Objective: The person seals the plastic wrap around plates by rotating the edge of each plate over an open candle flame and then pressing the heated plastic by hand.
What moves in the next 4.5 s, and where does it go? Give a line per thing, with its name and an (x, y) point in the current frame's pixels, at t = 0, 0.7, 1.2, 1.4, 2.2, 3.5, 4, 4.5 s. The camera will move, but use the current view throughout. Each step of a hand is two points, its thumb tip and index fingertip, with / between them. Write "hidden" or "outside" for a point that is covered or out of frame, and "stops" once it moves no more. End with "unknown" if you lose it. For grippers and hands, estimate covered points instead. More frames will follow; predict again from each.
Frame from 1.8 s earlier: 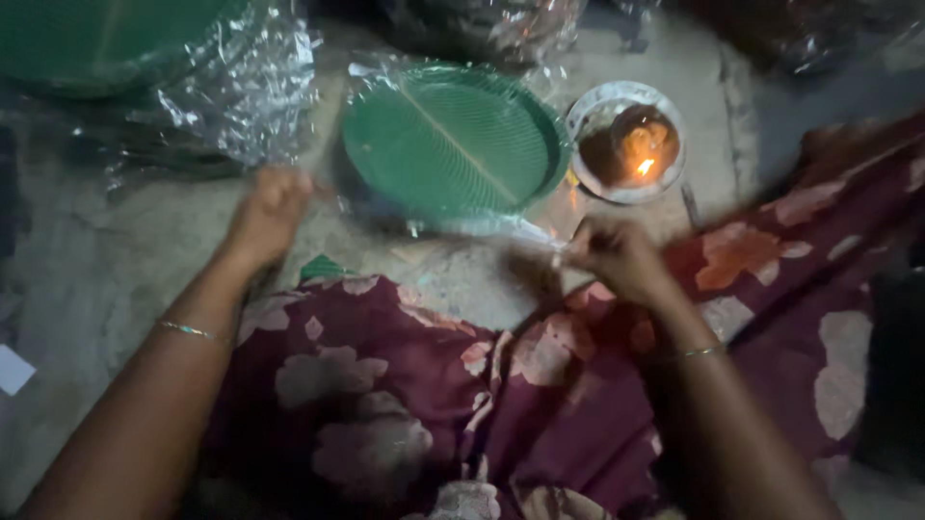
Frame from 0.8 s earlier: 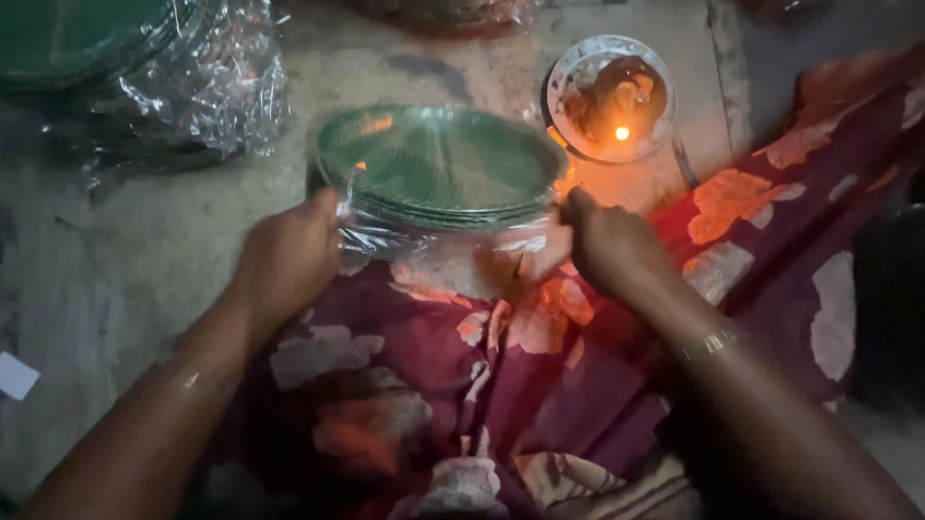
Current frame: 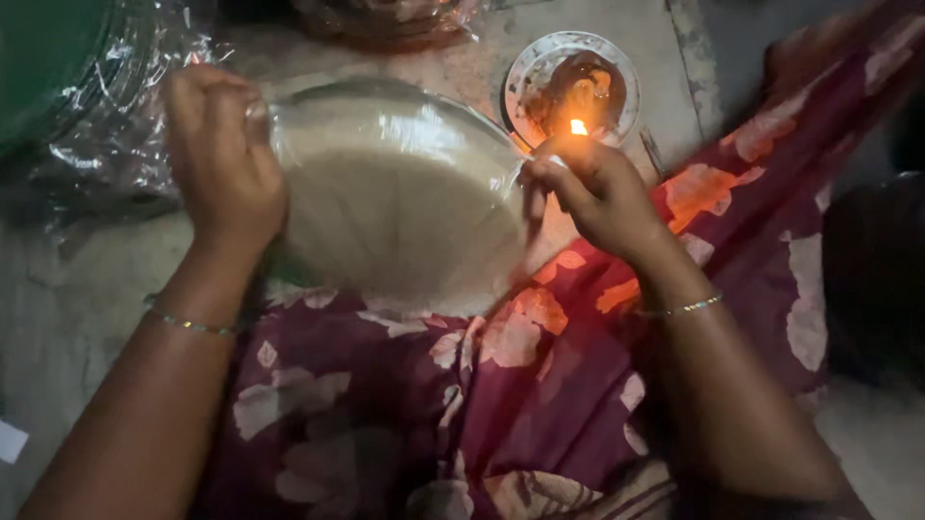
plastic-wrapped stack of green leaf-pattern plates: (397, 199) (471, 208) (456, 219) (457, 236) (494, 251) (403, 154) (424, 203) outside
left hand: (253, 103)/(250, 105) (423, 92)/(414, 91) (357, 92)/(349, 103) (364, 143)/(359, 155) (429, 132)/(420, 116) (337, 214)/(309, 212) (275, 266)/(281, 242) (240, 145)/(255, 123)
right hand: (542, 162)/(531, 182) (578, 146)/(599, 145) (536, 199)/(533, 164) (458, 164)/(447, 148) (441, 151)/(438, 119) (493, 229)/(514, 205) (588, 254)/(579, 237) (525, 127)/(527, 148)

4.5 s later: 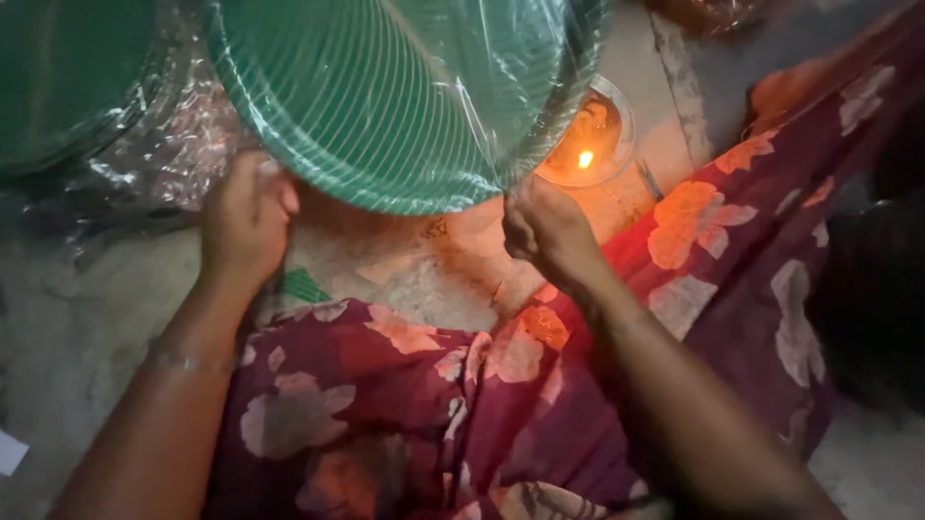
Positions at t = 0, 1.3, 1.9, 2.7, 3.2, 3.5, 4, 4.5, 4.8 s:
plastic-wrapped stack of green leaf-pattern plates: (408, 65) (471, 243) (486, 287) (487, 238) (479, 239) (421, 227) (420, 207) (399, 258) (411, 85)
left hand: (275, 187)/(289, 168) (421, 134)/(416, 135) (396, 176)/(394, 190) (423, 250)/(399, 219) (401, 231)/(377, 214) (372, 258)/(310, 181) (350, 270)/(317, 208) (231, 254)/(236, 234) (255, 133)/(272, 146)
right hand: (528, 179)/(530, 198) (580, 187)/(594, 179) (413, 190)/(414, 168) (602, 185)/(594, 188) (592, 181)/(586, 188) (557, 231)/(569, 219) (522, 265)/(521, 251) (663, 249)/(631, 224) (541, 178)/(530, 194)

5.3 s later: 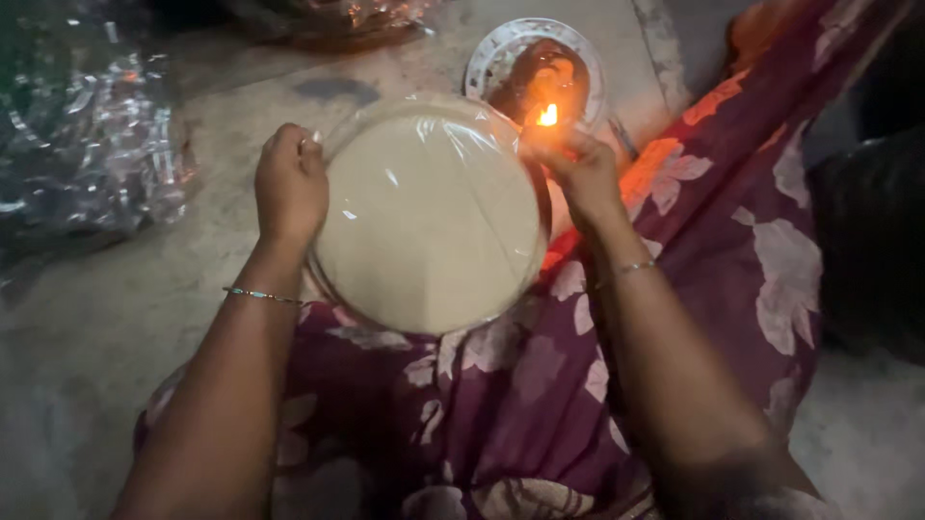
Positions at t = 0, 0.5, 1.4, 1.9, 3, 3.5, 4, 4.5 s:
plastic-wrapped stack of green leaf-pattern plates: (428, 214) (430, 218) (446, 219) (433, 208) outside hidden hidden hidden
plastic-wrapped stack of green leaf-pattern plates: (26, 79) (26, 79) (26, 79) (26, 79) (26, 79) (26, 79) outside (24, 186)
left hand: (310, 143)/(307, 140) (322, 142)/(315, 148) (324, 139)/(318, 134) (358, 209)/(337, 192) outside (372, 180)/(356, 112) outside unknown
right hand: (532, 151)/(530, 138) (544, 147)/(552, 126) (542, 117)/(538, 121) (544, 139)/(542, 144) outside (640, 236)/(639, 227) (501, 308)/(485, 294) (442, 326)/(425, 259)

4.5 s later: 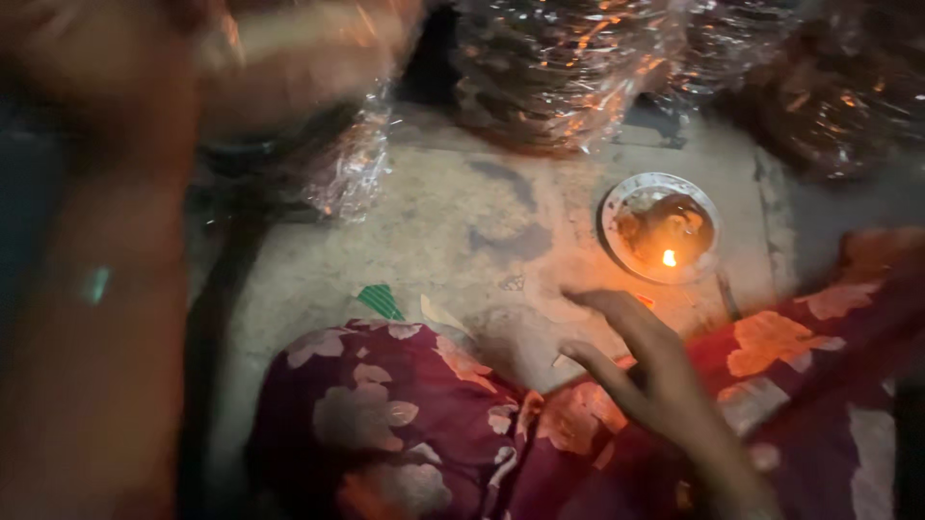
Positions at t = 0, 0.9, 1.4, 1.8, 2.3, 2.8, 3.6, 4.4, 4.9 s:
plastic-wrapped stack of green leaf-pattern plates: (304, 125) (454, 261) (495, 171) (493, 219) (495, 219) (519, 283) (540, 280) (546, 291) (574, 297)
right hand: (574, 351)/(581, 292) (638, 310)/(648, 265) (659, 233)/(669, 234) (579, 353)/(585, 344) (545, 305)/(541, 321) (662, 337)/(646, 321) (664, 255)/(662, 257) (658, 266)/(675, 262) (617, 242)/(596, 235)

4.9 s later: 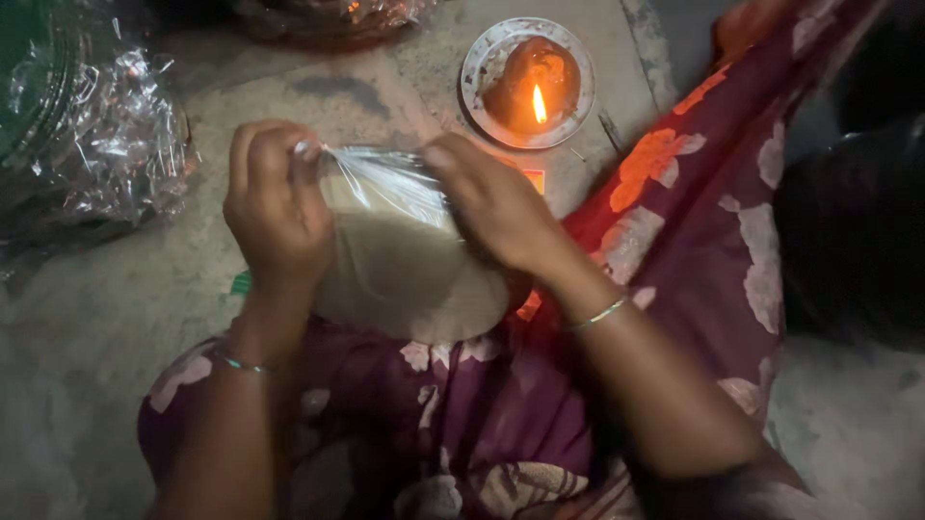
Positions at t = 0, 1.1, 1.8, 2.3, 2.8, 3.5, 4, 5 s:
plastic-wrapped stack of green leaf-pattern plates: (409, 246) (422, 216) (314, 185) (349, 180) (391, 275) (415, 212) (427, 215) (441, 226)
left hand: (305, 138)/(306, 141) (349, 235)/(310, 206) (317, 278)/(279, 243) (291, 291)/(288, 286) (182, 198)/(186, 183) (301, 144)/(298, 147) (319, 144)/(315, 148) (350, 156)/(344, 170)
right hand: (429, 163)/(415, 160) (539, 148)/(534, 150) (490, 181)/(490, 167) (477, 232)/(475, 221) (587, 142)/(568, 128) (522, 147)/(518, 142) (532, 140)/(546, 129) (537, 133)/(534, 142)

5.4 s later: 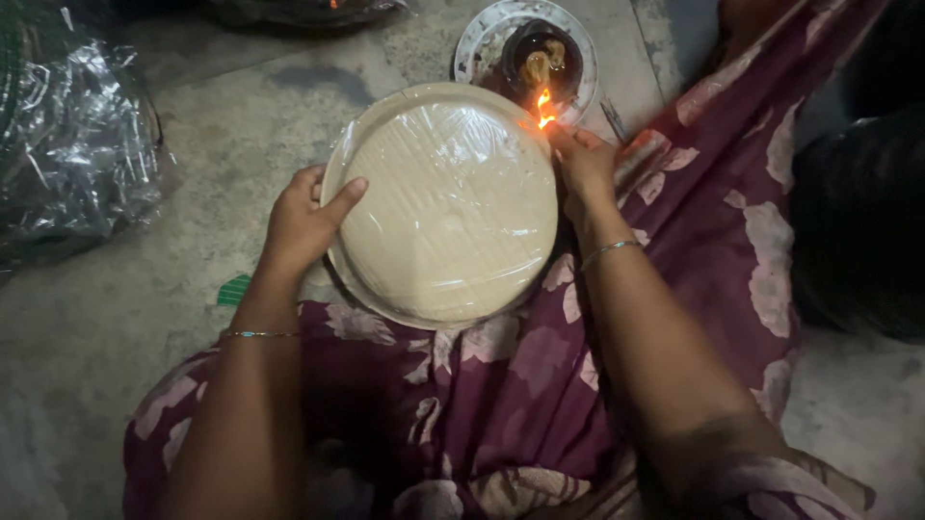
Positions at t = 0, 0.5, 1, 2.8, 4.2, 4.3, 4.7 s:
plastic-wrapped stack of green leaf-pattern plates: (439, 205) (450, 185) hidden hidden hidden hidden hidden
plastic-wrapped stack of green leaf-pattern plates: hidden hidden hidden (79, 253) (313, 235) (311, 233) (323, 414)
left hand: (362, 182)/(338, 168) (376, 219)/(320, 127) unknown
right hand: (551, 126)/(546, 133) (571, 260)/(572, 185) outside (280, 190)/(270, 105) (437, 287)/(437, 299) (441, 266)/(452, 282) (625, 349)/(567, 313)

